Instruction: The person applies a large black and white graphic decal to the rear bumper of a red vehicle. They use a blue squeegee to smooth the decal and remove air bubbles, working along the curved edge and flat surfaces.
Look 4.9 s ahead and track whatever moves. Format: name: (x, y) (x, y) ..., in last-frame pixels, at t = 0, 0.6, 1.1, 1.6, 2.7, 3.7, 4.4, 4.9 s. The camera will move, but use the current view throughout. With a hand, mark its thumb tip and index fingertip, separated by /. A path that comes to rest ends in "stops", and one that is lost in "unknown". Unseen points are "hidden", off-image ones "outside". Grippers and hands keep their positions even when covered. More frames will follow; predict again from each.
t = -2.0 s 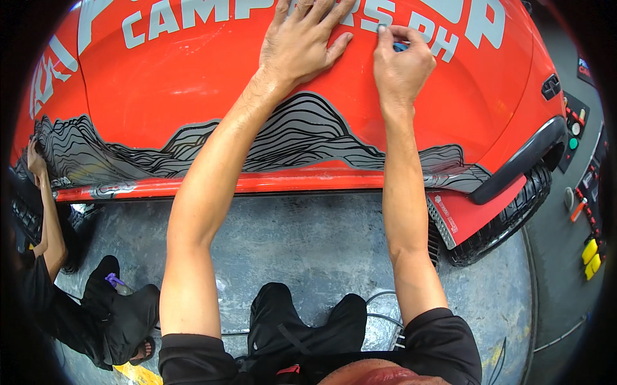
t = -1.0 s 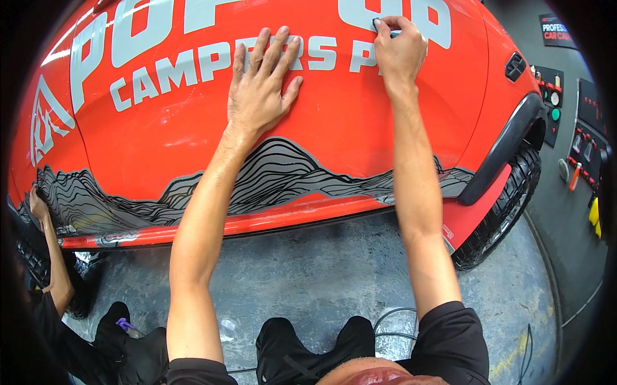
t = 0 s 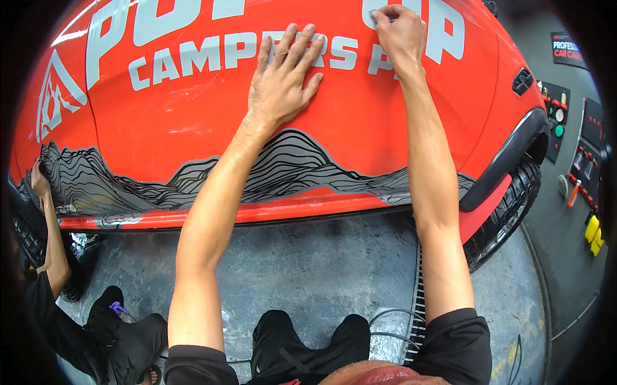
blue clay-like smoothing pad: (384, 18) (389, 54) (401, 57) (402, 79) (408, 64) (367, 264) (362, 290) (340, 286)
right hand: (378, 19)/(379, 23) (373, 44)/(377, 47) (387, 45)/(388, 48) (389, 69)/(392, 72) (393, 55)/(395, 57) (375, 257)/(370, 252) (368, 275)/(367, 280) (349, 276)/(345, 278)

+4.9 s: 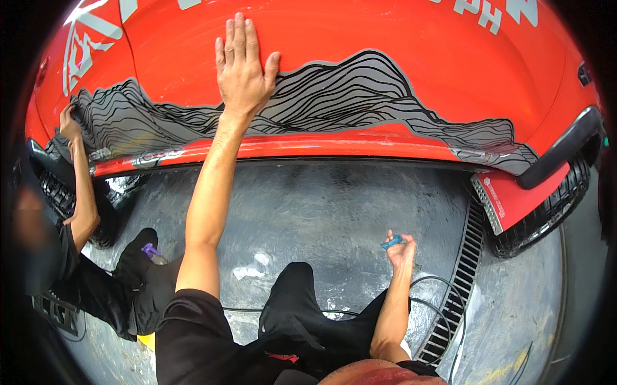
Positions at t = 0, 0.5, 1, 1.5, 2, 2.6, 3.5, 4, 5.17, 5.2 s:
blue clay-like smoothing pad: (391, 242) (405, 59) (407, 50) (420, 121) (293, 44) (141, 22) outside outside (175, 76) (179, 86)
left hand: (277, 52)/(249, 20) (289, 55)/(268, 19) (291, 57)/(273, 21) (212, 50)/(198, 29) (239, 54)/(221, 16) (176, 45)/(146, 31) (183, 39)/(154, 25) (177, 44)/(150, 29) (157, 98)/(146, 81) (158, 100)/(149, 84)
right hand: (403, 232)/(398, 234) (395, 53)/(407, 44) (397, 43)/(405, 41) (425, 109)/(431, 100) (283, 46)/(298, 27) (141, 21)/(132, 12) outside (145, 3)/outside (179, 75)/(166, 69) (181, 81)/(168, 75)

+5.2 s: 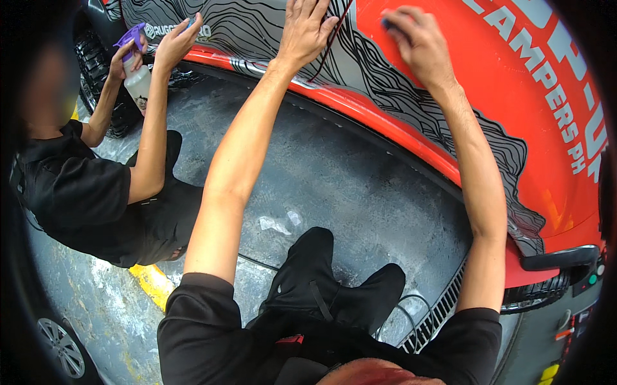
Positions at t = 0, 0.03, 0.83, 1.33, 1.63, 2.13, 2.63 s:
blue clay-like smoothing pad: (390, 26) (386, 36) (398, 106) (370, 97) (372, 100) (374, 100) (382, 104)
left hand: (330, 19)/outside (328, 22)/outside (351, 33)/outside (345, 39)/(358, 2) (345, 39)/(359, 2) (346, 41)/(357, 2) (352, 41)/(355, 2)
right hand: (394, 29)/(388, 13) (391, 35)/(384, 19) (393, 105)/(402, 95) (367, 95)/(376, 90) (368, 98)/(375, 93) (367, 96)/(375, 89) (377, 103)/(384, 96)

